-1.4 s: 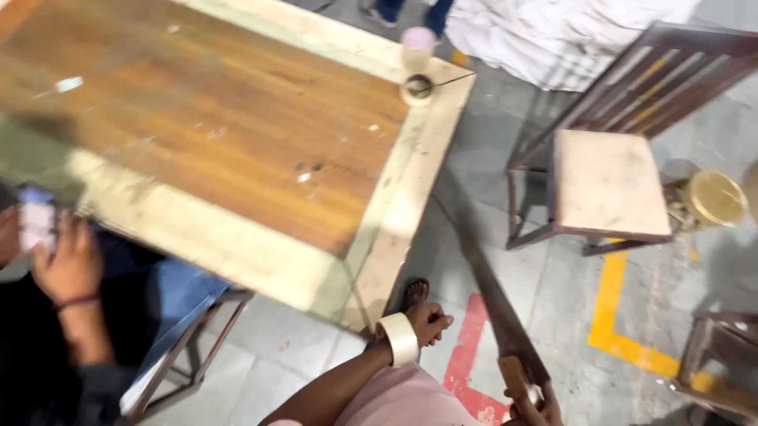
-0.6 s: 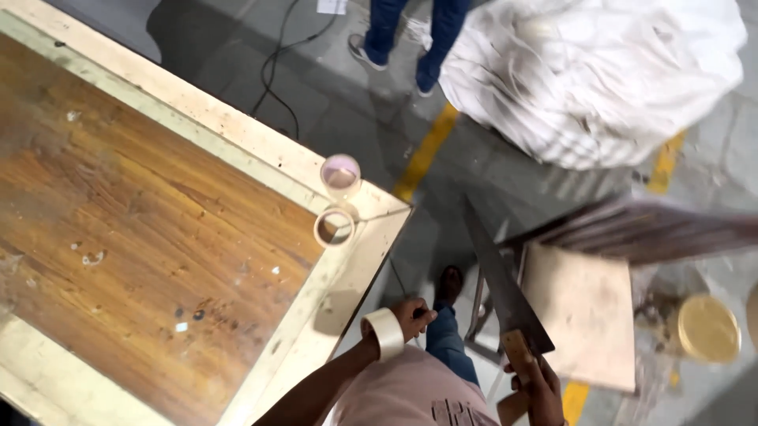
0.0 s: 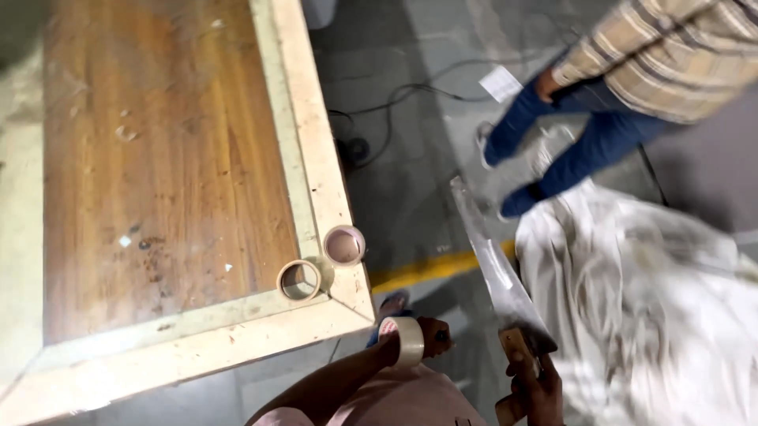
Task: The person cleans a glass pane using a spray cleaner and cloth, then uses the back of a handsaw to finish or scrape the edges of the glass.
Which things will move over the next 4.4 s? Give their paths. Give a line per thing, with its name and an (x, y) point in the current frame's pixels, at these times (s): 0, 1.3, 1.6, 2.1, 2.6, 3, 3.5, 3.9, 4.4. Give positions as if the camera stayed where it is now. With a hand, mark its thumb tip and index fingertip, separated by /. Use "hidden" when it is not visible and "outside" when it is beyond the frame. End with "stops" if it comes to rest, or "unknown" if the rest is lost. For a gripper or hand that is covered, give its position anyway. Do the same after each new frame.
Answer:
handsaw with wooden handle: (502, 284) outside outside outside outside outside outside outside outside
left hand: (450, 347)/(439, 347) (435, 43)/(420, 37) (420, 16)/(409, 14) outside outside outside outside outside outside
right hand: (515, 359)/(517, 344) outside outside outside outside outside outside outside (273, 12)/(272, 16)

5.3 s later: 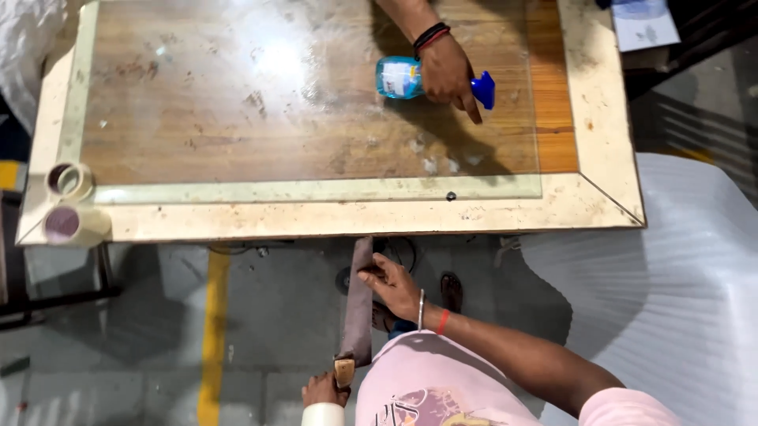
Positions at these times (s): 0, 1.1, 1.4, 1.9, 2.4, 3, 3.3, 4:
handsaw with wooden handle: (356, 314) (346, 328) (346, 332) (319, 301) (267, 357) (265, 332) (270, 321) (294, 308)
left hand: (344, 393)/(335, 373) (336, 368)/(325, 358) (332, 369)/(321, 360) (318, 359)/(312, 352) (314, 417)/(296, 416) (298, 401)/(280, 403) (280, 387)/(267, 384) (256, 363)/(251, 348)
right hand: (360, 277)/(361, 272) (353, 320)/(350, 314) (350, 326)/(349, 321) (380, 348)/(376, 301) outside/(477, 421) (463, 389)/(468, 382) (445, 400)/(451, 395) (397, 417)/(407, 410)

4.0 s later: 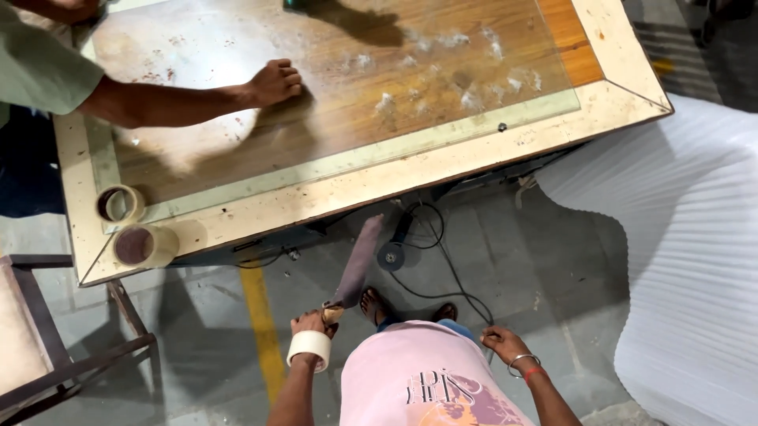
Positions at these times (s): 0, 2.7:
handsaw with wooden handle: (355, 267) (373, 260)

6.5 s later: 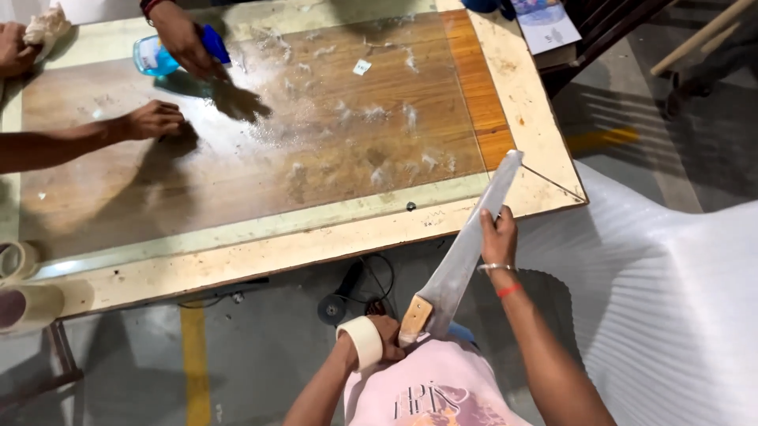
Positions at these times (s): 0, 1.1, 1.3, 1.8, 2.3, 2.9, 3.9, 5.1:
handsaw with wooden handle: (459, 254) (389, 234) (413, 232) (410, 234) (402, 237) (372, 243) (377, 241) (411, 223)
left hand: (401, 355)/(386, 348) (436, 304)/(413, 306) (432, 301)/(414, 304) (418, 306)/(400, 305) (407, 319)/(391, 315) (385, 320)/(376, 316) (374, 319)/(364, 313) (403, 300)/(389, 297)
right hand: (484, 210)/(483, 213) (369, 190)/(376, 186) (394, 185)/(398, 183) (395, 185)/(401, 185) (396, 186)/(403, 183) (371, 187)/(379, 183) (373, 189)/(380, 188) (403, 177)/(412, 173)

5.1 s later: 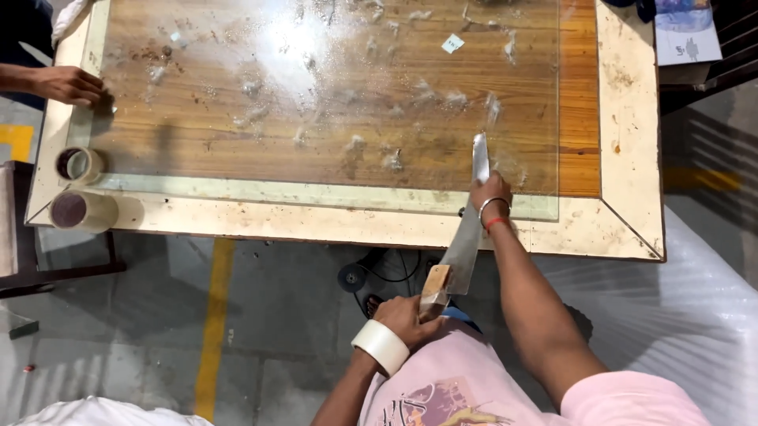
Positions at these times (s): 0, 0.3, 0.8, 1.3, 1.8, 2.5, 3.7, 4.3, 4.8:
handsaw with wooden handle: (463, 237) (426, 236) (431, 237) (445, 256) (432, 268) (433, 283) (444, 283) (438, 283) (425, 282)
left hand: (438, 322)/(422, 311) (416, 322)/(402, 312) (416, 322)/(409, 314) (420, 341)/(410, 331) (413, 360)/(403, 351) (414, 384)/(401, 368) (411, 384)/(397, 369) (401, 381)/(395, 358) (399, 388)/(397, 363)
right hand: (465, 180)/(475, 178) (430, 176)/(441, 175) (433, 177)/(443, 178) (452, 197)/(458, 197) (438, 206)/(449, 204) (447, 222)/(457, 220) (468, 207)/(478, 208) (456, 188)/(462, 193) (442, 183)/(450, 191)

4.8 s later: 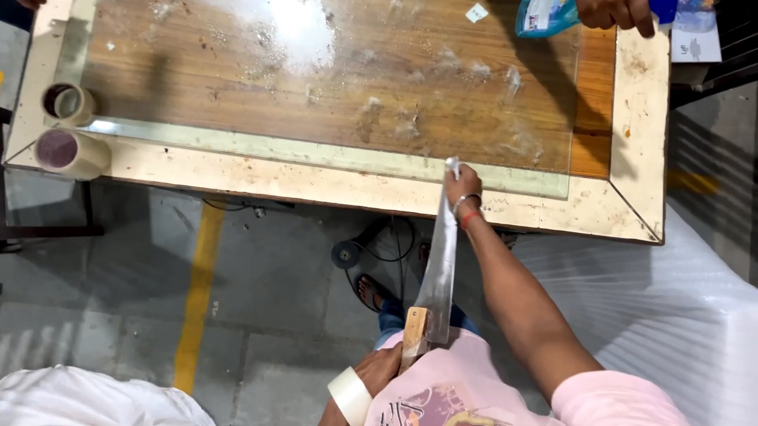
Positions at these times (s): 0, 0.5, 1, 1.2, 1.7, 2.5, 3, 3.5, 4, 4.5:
handsaw with wooden handle: (437, 267) (447, 272) (441, 267) (437, 268) (425, 269) (398, 252) (380, 246) (417, 232) (425, 230) (407, 226)
left hand: (413, 369)/(410, 346) (413, 366)/(411, 345) (408, 359)/(400, 342) (408, 366)/(399, 353) (399, 367)/(388, 362) (387, 340)/(379, 330) (386, 337)/(378, 327) (409, 323)/(395, 316) (411, 317)/(399, 313) (391, 311)/(379, 309)
right hand: (456, 171)/(463, 180) (464, 179)/(471, 184) (451, 172)/(460, 168) (455, 176)/(461, 180) (443, 173)/(448, 179) (400, 155)/(407, 153) (376, 148)/(383, 147) (420, 138)/(428, 140) (424, 132)/(432, 138) (404, 132)/(411, 135)

